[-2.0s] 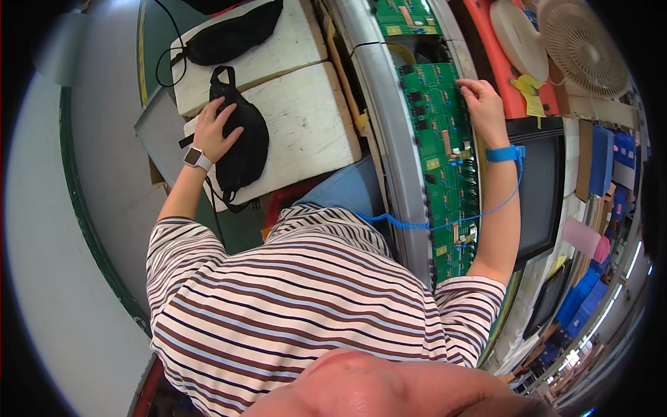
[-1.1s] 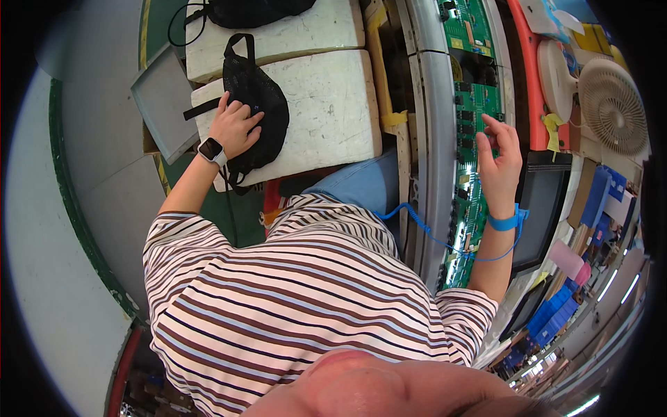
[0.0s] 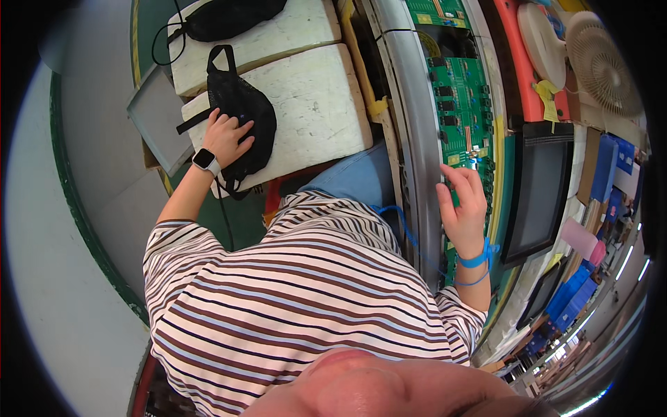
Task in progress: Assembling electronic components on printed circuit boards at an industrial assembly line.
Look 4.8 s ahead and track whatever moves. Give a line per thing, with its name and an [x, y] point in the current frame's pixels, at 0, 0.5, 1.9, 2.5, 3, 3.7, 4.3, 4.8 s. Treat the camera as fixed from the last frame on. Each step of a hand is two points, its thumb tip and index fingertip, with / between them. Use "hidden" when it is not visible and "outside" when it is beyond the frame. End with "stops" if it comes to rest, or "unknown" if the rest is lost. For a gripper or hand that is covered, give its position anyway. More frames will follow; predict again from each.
black waist bag: [245, 125] [245, 127] [278, 136] [278, 136] [279, 134] [313, 126] stops
green circuit board panel: [436, 10] [436, 10] [436, 10] [436, 10] [436, 10] [436, 10] outside outside
left hand: [249, 138]/[251, 123] [247, 140]/[248, 125] [281, 159]/[295, 134] [283, 162]/[295, 133] [287, 155]/[294, 131] [323, 5]/outside outside outside

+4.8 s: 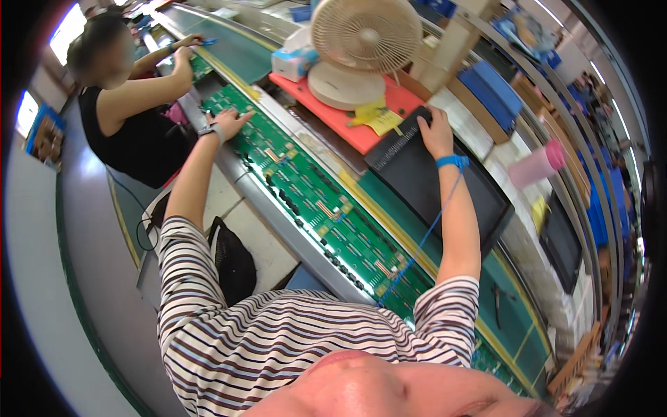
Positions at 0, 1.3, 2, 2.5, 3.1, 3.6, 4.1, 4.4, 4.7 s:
green circuit board panel: [246, 129] [262, 146] stops
stack of black electronic components: hidden hidden hidden [413, 122] [416, 124] [388, 148] [339, 151] [319, 159] [311, 159]
left hand: [249, 114]/[235, 115] [242, 129]/[234, 130] [256, 133]/[248, 136] [262, 139]/[254, 139] [259, 133]/[252, 121] [383, 166]/[379, 122] [345, 161]/[347, 143] [324, 166]/[333, 152] [316, 168]/[325, 152]
right hand: [419, 117]/[427, 105] [399, 121]/[400, 107] [403, 127]/[411, 112] [409, 127]/[421, 115] [412, 132]/[422, 119] [385, 155]/[390, 140] [345, 161]/[352, 135] [333, 166]/[337, 152] [327, 168]/[332, 155]

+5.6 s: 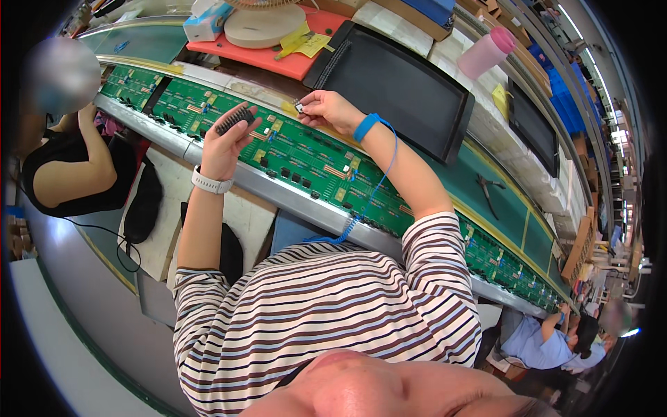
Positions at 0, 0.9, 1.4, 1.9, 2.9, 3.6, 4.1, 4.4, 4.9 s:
stack of black electronic components: [235, 120] [244, 125] [251, 122] [244, 124] [233, 117] [180, 121] [165, 130] [152, 131] [151, 132]
left hand: [243, 122]/[245, 104] [253, 126]/[255, 110] [260, 127]/[263, 111] [255, 125]/[256, 109] [247, 118]/[246, 103] [199, 124]/[170, 109] [181, 131]/[152, 120] [171, 135]/[134, 125] [168, 144]/[142, 121]
right hand: [303, 106]/[298, 104] [300, 122]/[297, 119] [273, 118]/[271, 114] [295, 111]/[288, 112] [240, 126]/[243, 97] [182, 134]/[178, 96] [170, 144]/[159, 110] [155, 146]/[147, 115] [150, 147]/[149, 114]

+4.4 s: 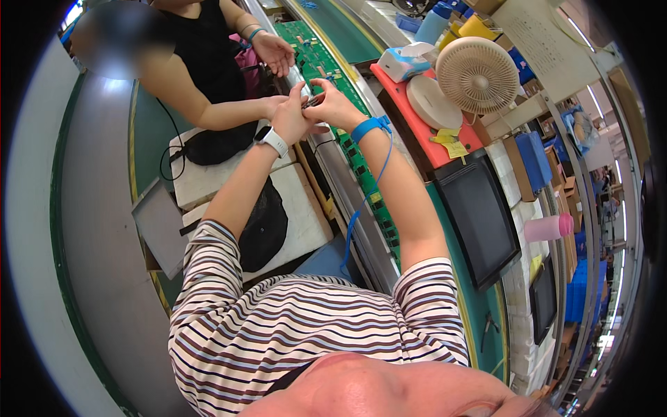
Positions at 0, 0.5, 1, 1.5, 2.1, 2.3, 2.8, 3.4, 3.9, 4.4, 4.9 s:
stack of black electronic components: [314, 101] [311, 100] [305, 112] [312, 96] hidden hidden hidden hidden hidden hidden hidden
stack of black electronic components: hidden hidden hidden hidden [472, 164] [472, 164] [459, 146] [465, 166] [459, 167] [428, 176] [402, 162]
left hand: [322, 118]/[302, 81] [312, 121]/[310, 85] [306, 132]/[299, 91] [310, 132]/[309, 112] [348, 120]/[332, 114] [347, 122]/[335, 113] [347, 118]/[338, 110] [366, 147]/[350, 140] [374, 157]/[361, 144] [423, 191]/[436, 161] [409, 169]/[415, 163]
right hand: [307, 114]/[314, 84] [300, 110]/[314, 84] [302, 123]/[314, 88] [382, 143]/[390, 123] [467, 166]/[476, 158] [468, 166]/[473, 159] [449, 150]/[460, 147] [460, 171]/[463, 163] [456, 173]/[464, 159] [427, 186]/[444, 159] [415, 177]/[421, 166]

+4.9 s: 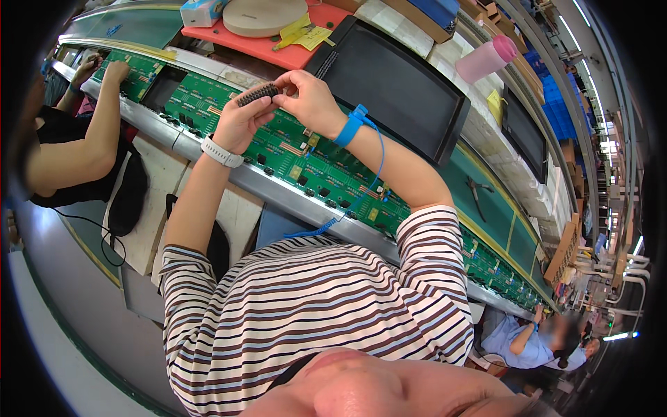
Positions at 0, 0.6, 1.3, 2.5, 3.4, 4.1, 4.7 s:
stack of black electronic components: [257, 95] [252, 104] [260, 103] [248, 101] [249, 101] [255, 100] [242, 100]
left hand: [266, 98]/[272, 86] [262, 107]/[267, 96] [268, 107]/[274, 100] [260, 103]/[263, 96] [261, 103]/[263, 95] [264, 101]/[267, 97] [254, 101]/[255, 96]
right hand: [278, 100]/[280, 84] [304, 112]/[297, 112] [280, 114]/[282, 104] [293, 108]/[286, 110] [291, 109]/[287, 109] [273, 107]/[273, 98] [282, 104]/[278, 104]

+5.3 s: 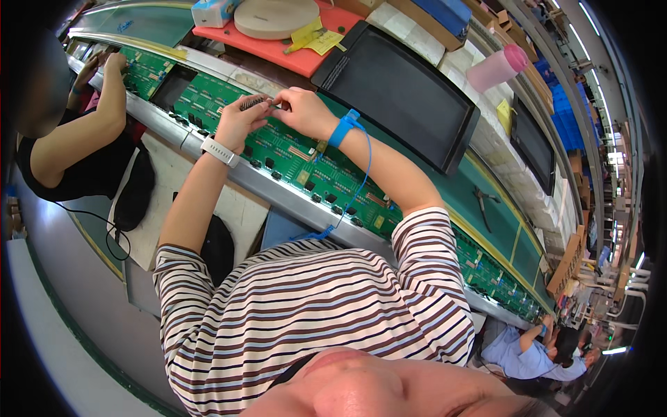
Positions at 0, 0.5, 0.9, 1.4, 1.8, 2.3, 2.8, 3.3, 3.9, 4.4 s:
stack of black electronic components: [255, 102] [240, 97] [240, 99] [243, 100] [248, 97] [232, 94] [229, 95] [229, 97] [235, 96] [224, 107]
left hand: [266, 102]/[267, 97] [254, 96]/[255, 91] [253, 97]/[253, 92] [255, 98]/[256, 92] [259, 95]/[264, 91] [242, 92]/[246, 88] [240, 94]/[244, 88] [240, 94]/[243, 88] [248, 91]/[252, 85] [235, 101]/[231, 93]
right hand: [277, 112]/[277, 105] [283, 93]/[276, 92] [287, 100]/[277, 103] [277, 107]/[274, 104] [261, 104]/[260, 98] [275, 94]/[267, 94] [273, 96]/[267, 97] [271, 98]/[267, 99] [250, 99]/[249, 93] [277, 92]/[269, 94]

